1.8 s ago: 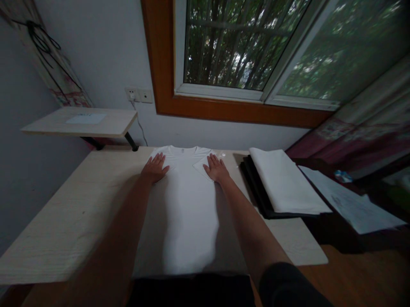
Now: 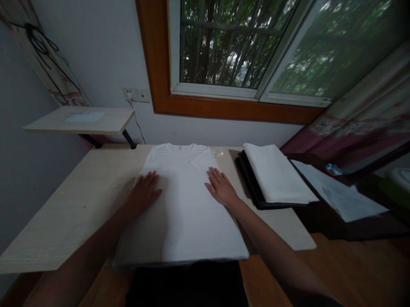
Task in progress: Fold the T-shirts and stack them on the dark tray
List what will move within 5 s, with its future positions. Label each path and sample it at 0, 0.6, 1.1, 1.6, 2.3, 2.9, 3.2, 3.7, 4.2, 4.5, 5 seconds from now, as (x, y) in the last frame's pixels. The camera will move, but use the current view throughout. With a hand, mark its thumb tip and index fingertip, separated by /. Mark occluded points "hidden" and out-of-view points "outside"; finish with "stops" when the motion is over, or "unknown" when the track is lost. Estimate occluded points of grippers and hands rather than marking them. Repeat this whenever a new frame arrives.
left hand: (160, 191)/(159, 177) (161, 181)/(161, 169) (162, 170)/(162, 159) (159, 170)/(161, 161) (169, 186)/(170, 176) (153, 193)/(155, 182) (153, 194)/(155, 183) (152, 209)/(153, 194) (150, 222)/(153, 205) (151, 211)/(154, 197) (167, 189)/(168, 178)
right hand: (208, 184)/(208, 171) (207, 177)/(209, 166) (205, 167)/(207, 157) (210, 165)/(212, 158) (203, 182)/(205, 173) (217, 185)/(218, 176) (217, 186)/(218, 177) (221, 196)/(221, 183) (225, 206)/(223, 192) (222, 203)/(221, 188) (206, 189)/(207, 177)

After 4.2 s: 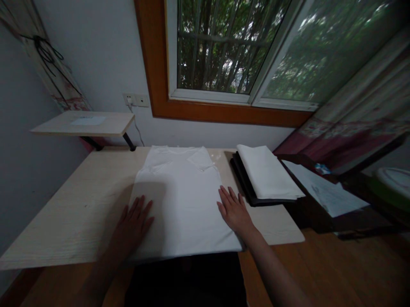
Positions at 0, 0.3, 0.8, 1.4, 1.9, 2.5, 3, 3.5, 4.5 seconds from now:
left hand: (150, 220)/(152, 203) (150, 208)/(153, 196) (165, 188)/(166, 177) (164, 202)/(166, 189) (164, 211)/(165, 196) (166, 212)/(167, 197) (151, 199)/(153, 186) (157, 199)/(159, 187) (158, 193)/(163, 189)
right hand: (220, 204)/(219, 190) (218, 200)/(216, 187) (202, 188)/(204, 177) (206, 200)/(206, 187) unknown

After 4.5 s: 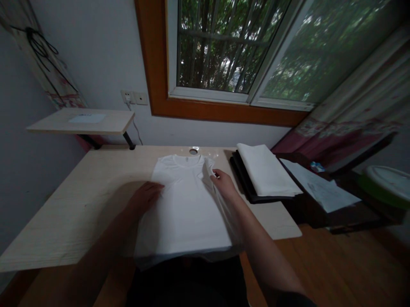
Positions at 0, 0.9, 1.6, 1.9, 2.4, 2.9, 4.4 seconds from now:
white T-shirt: (184, 207) (180, 209) (172, 210) stops
left hand: (160, 192)/(165, 188) (183, 171)/(183, 161) (167, 155)/(166, 147) (162, 160)/(162, 155) (158, 162)/(157, 157) (156, 164)/(154, 156) (159, 186)/(163, 181)
right hand: (212, 177)/(210, 172) (195, 198)/(194, 193) (165, 184)/(165, 180) (157, 188)/(157, 185) (152, 193)/(149, 190) (168, 196)/(163, 194) (186, 201)/(184, 189)

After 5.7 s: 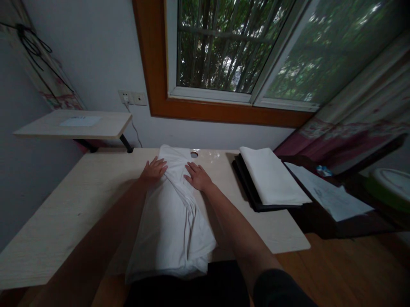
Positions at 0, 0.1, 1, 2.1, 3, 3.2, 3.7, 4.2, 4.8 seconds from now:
white T-shirt: (172, 213) (173, 213) (171, 213) (172, 198) (170, 194) (171, 192) (172, 192) (171, 196) (173, 197)
left hand: (166, 168)/(167, 164) (165, 175)/(167, 168) (159, 204)/(164, 193) (151, 214)/(158, 206) (164, 210)/(173, 196) (159, 212)/(169, 207) (156, 203)/(156, 204) (146, 218)/(139, 223) (148, 236)/(144, 241)
right hand: (185, 177)/(185, 166) (185, 178)/(185, 167) (192, 194)/(187, 187) (200, 196)/(196, 187) (174, 219)/(168, 210) (174, 226)/(172, 212) (184, 228)/(185, 217) (200, 234)/(194, 227) (205, 239)/(200, 238)

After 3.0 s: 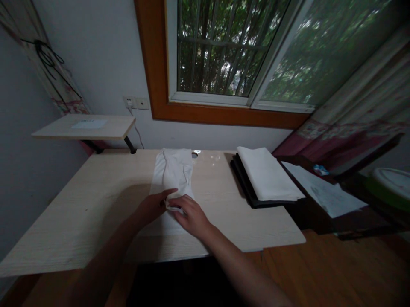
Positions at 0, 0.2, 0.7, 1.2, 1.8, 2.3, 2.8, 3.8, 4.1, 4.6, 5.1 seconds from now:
white T-shirt: (171, 189) (172, 188) (172, 188) (172, 192) (174, 194) (174, 194) (175, 195) (173, 200) stops
left hand: (166, 205)/(173, 193) (161, 206)/(170, 202) (158, 197)/(158, 198) (149, 211)/(142, 217) (151, 229)/(147, 235) (153, 223)/(150, 230) (156, 230)/(147, 240) (158, 182)/(155, 182) (159, 182)/(157, 180) (158, 181)/(156, 182) (153, 184)/(155, 178)
right hand: (174, 211)/(169, 203) (175, 219)/(173, 205) (184, 223)/(185, 212) (199, 229)/(193, 221) (204, 233)/(199, 232) (198, 217)/(197, 222) (197, 237)/(197, 220) (189, 220)/(186, 203) (190, 221)/(186, 203) (190, 221)/(186, 204) (190, 226)/(186, 207)

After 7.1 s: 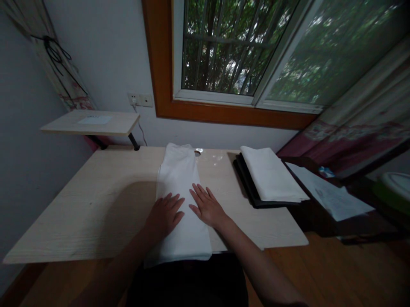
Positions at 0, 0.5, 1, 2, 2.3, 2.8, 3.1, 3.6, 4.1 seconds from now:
white T-shirt: (179, 205) (178, 204) (178, 203) (178, 203) (178, 203) (183, 206) (185, 210) stops
left hand: (181, 211)/(185, 199) (163, 176)/(160, 174) (159, 173)/(159, 171) (177, 174)/(176, 164) (173, 177)/(173, 167) (176, 189)/(176, 177) (178, 201)/(178, 189) (188, 189)/(192, 181) (181, 172)/(183, 163)
right hand: (191, 206)/(190, 190) (192, 208)/(191, 192) (192, 208)/(191, 193) (194, 211)/(192, 195) (193, 214)/(192, 199) (186, 186)/(186, 176) (187, 197)/(188, 184) (189, 210)/(190, 194) (190, 210)/(190, 195)

